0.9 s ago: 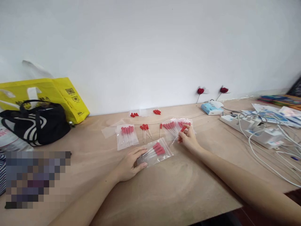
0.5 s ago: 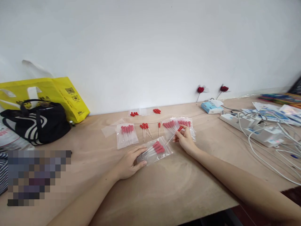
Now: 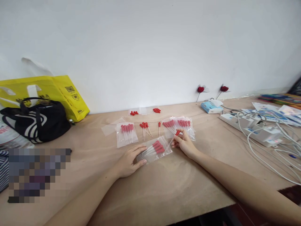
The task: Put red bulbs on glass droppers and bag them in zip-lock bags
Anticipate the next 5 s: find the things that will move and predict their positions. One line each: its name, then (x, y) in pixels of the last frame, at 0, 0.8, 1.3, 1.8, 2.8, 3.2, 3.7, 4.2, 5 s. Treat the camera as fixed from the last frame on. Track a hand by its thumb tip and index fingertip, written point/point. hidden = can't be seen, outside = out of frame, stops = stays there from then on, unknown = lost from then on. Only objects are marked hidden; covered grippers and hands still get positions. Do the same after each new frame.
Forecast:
zip-lock bag filled with red-bulb droppers: (154, 151) (152, 150) (152, 150) (152, 150) (141, 162) (118, 144) (113, 146) stops
glass dropper with red bulb: (172, 141) (160, 149) (157, 154) hidden hidden hidden hidden hidden hidden
clear zip-lock bag: (112, 127) (112, 127) (112, 127) (112, 127) (112, 127) (112, 127) (109, 130) (107, 124) (143, 151)
glass dropper with red bulb: (159, 128) (159, 128) (159, 128) (159, 128) (159, 128) (159, 128) (159, 128) (159, 127) (170, 128)
left hand: (145, 160)/(148, 149) (145, 160)/(148, 148) (146, 160)/(148, 148) (146, 161)/(149, 149) (144, 150)/(142, 139) (120, 137)/(115, 133) (106, 131)/(101, 132) (104, 127)/(101, 128) (136, 155)/(128, 141)
right hand: (173, 136)/(177, 131) (167, 146)/(169, 144) (166, 151)/(166, 151) (165, 155)/(169, 151) (149, 142)/(150, 143) (159, 141)/(158, 138) (166, 145)/(165, 146) (159, 134)/(158, 133) (168, 131)/(168, 121)

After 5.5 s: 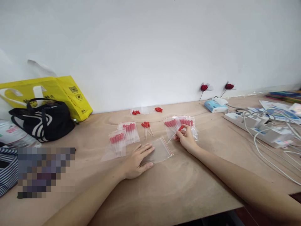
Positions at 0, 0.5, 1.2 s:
glass dropper with red bulb: (175, 134) (169, 141) (155, 157)
left hand: (152, 165)/(156, 149) (149, 159)/(154, 150) (152, 162)/(156, 151)
right hand: (176, 130)/(181, 126) (172, 134)/(173, 133) (166, 151)/(166, 153)

